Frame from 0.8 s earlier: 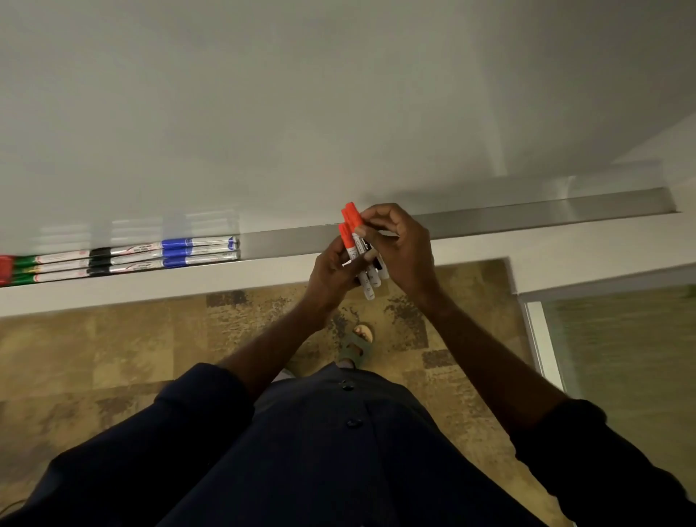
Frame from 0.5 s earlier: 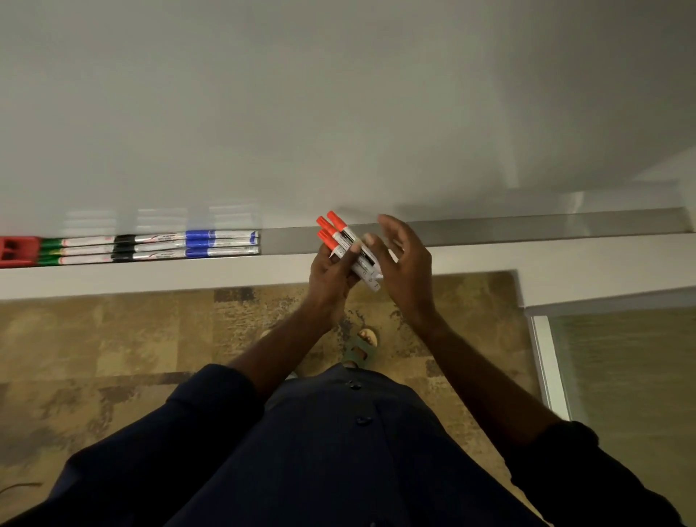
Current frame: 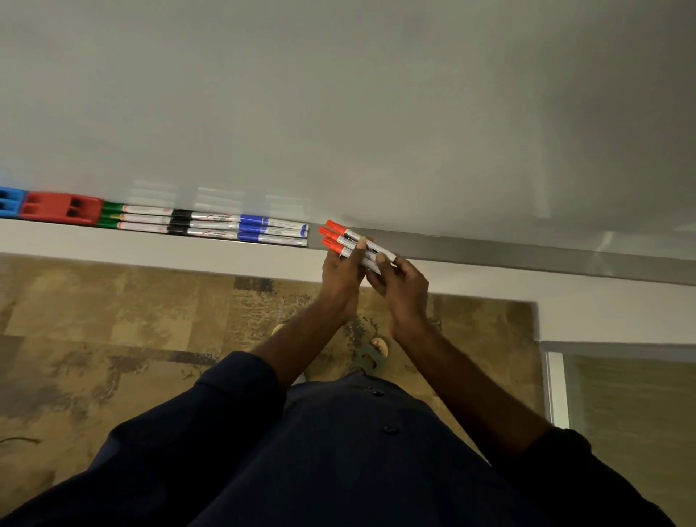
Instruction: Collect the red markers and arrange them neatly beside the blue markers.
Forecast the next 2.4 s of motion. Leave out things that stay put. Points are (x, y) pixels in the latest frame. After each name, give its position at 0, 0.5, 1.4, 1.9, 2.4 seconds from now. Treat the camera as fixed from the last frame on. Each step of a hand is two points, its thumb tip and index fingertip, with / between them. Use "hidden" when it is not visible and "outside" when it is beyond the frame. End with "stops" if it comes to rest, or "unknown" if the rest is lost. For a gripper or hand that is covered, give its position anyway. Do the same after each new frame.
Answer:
bunch of red-capped markers: (357, 247) (343, 238) (337, 237) stops
left hand: (365, 247)/(365, 244) (341, 254)/(338, 253) (316, 271)/(295, 229) (269, 267)/(248, 229) (236, 264)/(221, 226)
right hand: (381, 258)/(381, 254) (364, 236)/(366, 245) (336, 252)/(356, 229) (299, 271)/(324, 239) (272, 269)/(300, 232)

